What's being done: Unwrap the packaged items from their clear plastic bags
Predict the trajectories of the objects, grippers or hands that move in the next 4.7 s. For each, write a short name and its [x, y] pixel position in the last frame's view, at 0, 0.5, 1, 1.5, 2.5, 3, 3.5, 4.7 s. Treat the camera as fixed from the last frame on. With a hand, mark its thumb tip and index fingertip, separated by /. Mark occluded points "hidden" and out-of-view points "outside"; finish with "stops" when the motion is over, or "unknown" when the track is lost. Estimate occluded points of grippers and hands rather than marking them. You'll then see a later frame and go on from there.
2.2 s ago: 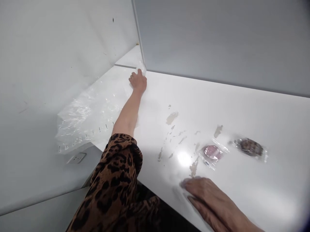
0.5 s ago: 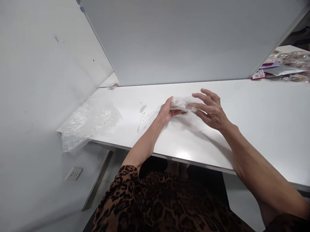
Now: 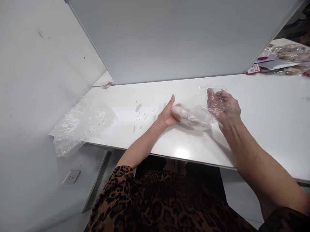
clear plastic bag: [196, 113] [204, 120] [185, 98] [196, 95] [231, 85] [204, 109] [184, 111] [168, 90]
left hand: [176, 94]/[185, 103] [195, 117]/[192, 115] [175, 99]/[174, 102] unknown
right hand: [216, 90]/[221, 95] [223, 87]/[227, 87] [189, 110]/[193, 99] [235, 84]/[221, 89] [222, 84]/[217, 80] [219, 81]/[211, 90] [198, 93]/[195, 99] [190, 101]/[200, 90]

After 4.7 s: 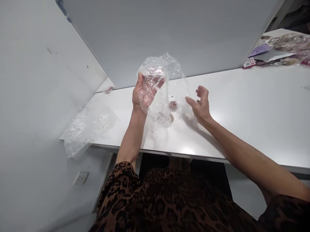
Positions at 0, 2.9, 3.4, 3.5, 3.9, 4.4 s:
clear plastic bag: [162, 90] [103, 121] [131, 110] [135, 119] [145, 119] [155, 113]
large clear plastic bag with printed marks: [88, 129] [85, 147] [99, 154] [110, 162] [138, 156] [147, 157]
left hand: [139, 73]/[149, 74] [105, 130]/[93, 129] [122, 127]/[120, 125] [134, 131]/[130, 129] [155, 120]/[148, 116] [135, 123]/[144, 103]

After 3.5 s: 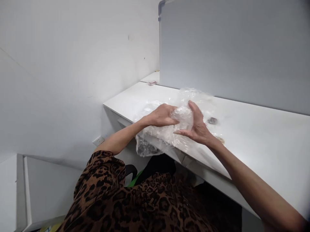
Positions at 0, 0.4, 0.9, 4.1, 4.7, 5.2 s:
clear plastic bag: [186, 113] [202, 116] [213, 115] hidden hidden hidden
large clear plastic bag with printed marks: [157, 134] [182, 140] [188, 146] hidden hidden hidden
clear plastic wrapper for label cards: [152, 83] [152, 83] [152, 83] [159, 93] [199, 106] [242, 110]
stack of red and white label cards: hidden hidden hidden [159, 93] [201, 107] [241, 111]
left hand: [179, 122]/[175, 119] [213, 121]/[203, 115] [196, 115]/[198, 103] [156, 97]/[156, 95] [194, 113]/[190, 112] [237, 112]/[222, 103]
right hand: [175, 133]/[187, 102] [192, 130]/[192, 110] [207, 113]/[214, 109] [196, 155]/[194, 146] [214, 117]/[225, 111] [258, 108]/[255, 116]

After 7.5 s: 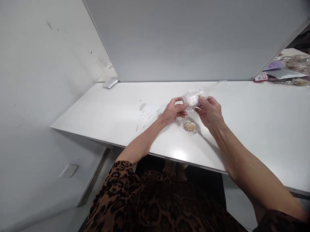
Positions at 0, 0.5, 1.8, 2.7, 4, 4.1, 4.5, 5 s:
clear plastic wrapper for label cards: [194, 99] [190, 102] [179, 102] [192, 95] [180, 94] [183, 92] [192, 90] [175, 93]
stack of red and white label cards: [193, 100] [188, 103] [194, 111] [194, 104] [185, 106] [186, 107] [177, 102] [177, 100]
left hand: [191, 102]/[185, 99] [183, 98]/[178, 102] [153, 91]/[158, 90] [198, 110]/[189, 101] [183, 98]/[182, 100] [183, 95]/[186, 101] [170, 95]/[173, 95] [174, 93]/[171, 90]
right hand: [198, 96]/[202, 98] [193, 102]/[200, 98] [194, 98]/[196, 100] [210, 94]/[202, 95] [190, 103]/[197, 97] [185, 106]/[189, 105] [203, 93]/[204, 101] [205, 89]/[205, 89]

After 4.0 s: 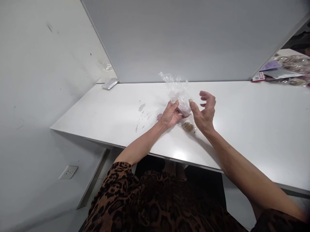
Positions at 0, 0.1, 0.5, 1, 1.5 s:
clear plastic wrapper for label cards: [178, 95] [181, 92] [190, 90] [173, 94] [190, 117]
stack of red and white label cards: [184, 106] [184, 107] [176, 103] [175, 101] [183, 105]
left hand: [181, 98]/[181, 100] [181, 95]/[184, 101] [168, 96]/[172, 95] [173, 93]/[170, 91] [177, 96]/[183, 99]
right hand: [188, 103]/[195, 97] [183, 106]/[188, 105] [201, 93]/[202, 101] [202, 89]/[202, 90] [192, 99]/[194, 105]

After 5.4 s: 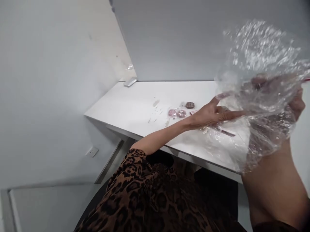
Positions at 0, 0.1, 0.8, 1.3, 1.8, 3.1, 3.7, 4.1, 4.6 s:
clear plastic wrapper for label cards: [259, 93] [228, 93] [120, 109] [114, 106] stops
stack of red and white label cards: [226, 131] [226, 131] [226, 131] [225, 128] [192, 111] [204, 117] [218, 110] [245, 108] [303, 109]
thin stack of red and white label cards: [195, 112] [195, 112] [195, 112] [195, 112] [195, 112] [209, 118] [223, 111] [246, 109] [298, 114]
left hand: [238, 108]/[233, 97] [217, 110]/[214, 103] [121, 114]/[119, 111] [131, 108]/[125, 102] [142, 110]/[142, 105] [142, 111]/[142, 107] [142, 111]/[141, 107] [143, 115]/[142, 110] [154, 125]/[153, 122]

